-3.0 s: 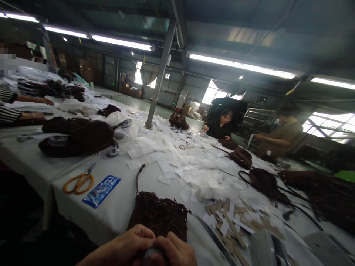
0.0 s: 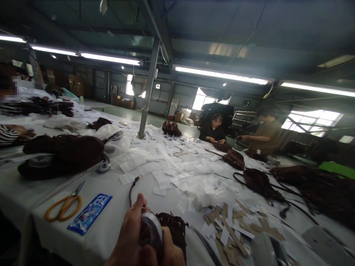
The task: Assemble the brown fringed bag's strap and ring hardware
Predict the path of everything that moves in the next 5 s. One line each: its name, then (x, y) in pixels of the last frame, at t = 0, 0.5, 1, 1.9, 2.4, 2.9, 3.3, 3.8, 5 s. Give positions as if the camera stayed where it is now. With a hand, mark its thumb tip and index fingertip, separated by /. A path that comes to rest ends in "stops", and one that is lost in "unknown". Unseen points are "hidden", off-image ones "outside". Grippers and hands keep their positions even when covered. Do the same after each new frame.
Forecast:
plastic-wrapped long strap: (152, 232) (156, 233) (160, 234) (161, 226) (168, 220) (164, 231) (170, 188) (182, 150) (176, 164)

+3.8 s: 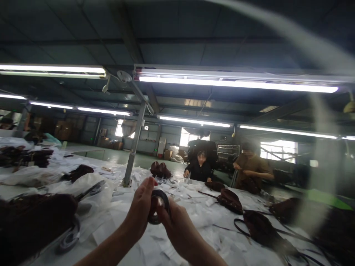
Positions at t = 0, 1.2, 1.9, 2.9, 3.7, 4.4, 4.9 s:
plastic-wrapped long strap: (159, 206) (156, 223) (159, 219) (141, 216) (160, 214) (168, 254) outside
left hand: (153, 175)/(155, 185) (171, 189)/(166, 197) (161, 189)/(160, 200) (149, 191)/(145, 200) (153, 191)/(153, 200) (163, 224)/(167, 241) (169, 232)/(170, 241)

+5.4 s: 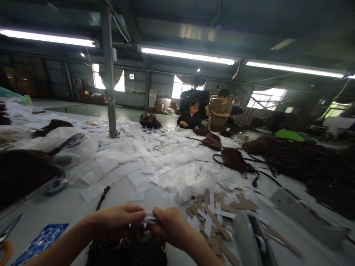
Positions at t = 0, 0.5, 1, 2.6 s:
plastic-wrapped long strap: (145, 228) (143, 245) (142, 231) (112, 254)
left hand: (147, 212)/(147, 220) (150, 235)/(151, 242) (141, 215)/(141, 225) (103, 240)/(101, 260)
right hand: (152, 227)/(156, 223) (146, 245)/(152, 238) (149, 231)/(153, 225) (214, 221)/(214, 223)

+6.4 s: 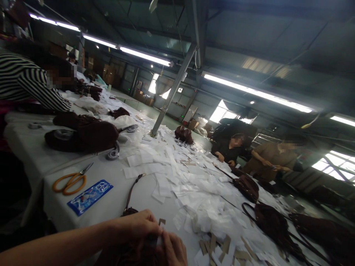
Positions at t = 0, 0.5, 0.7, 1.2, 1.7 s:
plastic-wrapped long strap: (153, 241) (149, 239) (148, 242) (153, 255) (153, 246)
small cardboard strip: (161, 226) (156, 235) (154, 238) hidden hidden
left hand: (163, 229)/(153, 241) (157, 223)/(151, 232) (155, 225)/(151, 235) (156, 234)/(146, 241) (149, 250)/(154, 251)
right hand: (160, 245)/(163, 229) (157, 245)/(157, 229) (155, 244)/(154, 236) (149, 253)/(150, 243) (152, 251)/(160, 227)

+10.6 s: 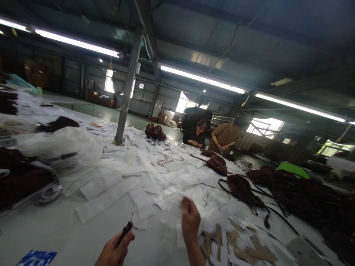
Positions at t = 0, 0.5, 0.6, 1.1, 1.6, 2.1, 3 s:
short brown strap with metal buckle: (126, 231) (135, 237) (139, 244) (129, 253) outside outside outside
white tissue paper piece: (177, 201) (174, 221) (166, 232) (153, 248) outside outside outside
left hand: (132, 228)/(132, 237) (147, 234)/(139, 246) (152, 239)/(143, 254) (145, 257)/outside (143, 264)/outside outside outside
right hand: (183, 200)/(181, 198) (172, 231)/(168, 236) (169, 236)/(163, 239) (153, 253)/(144, 252) outside outside outside

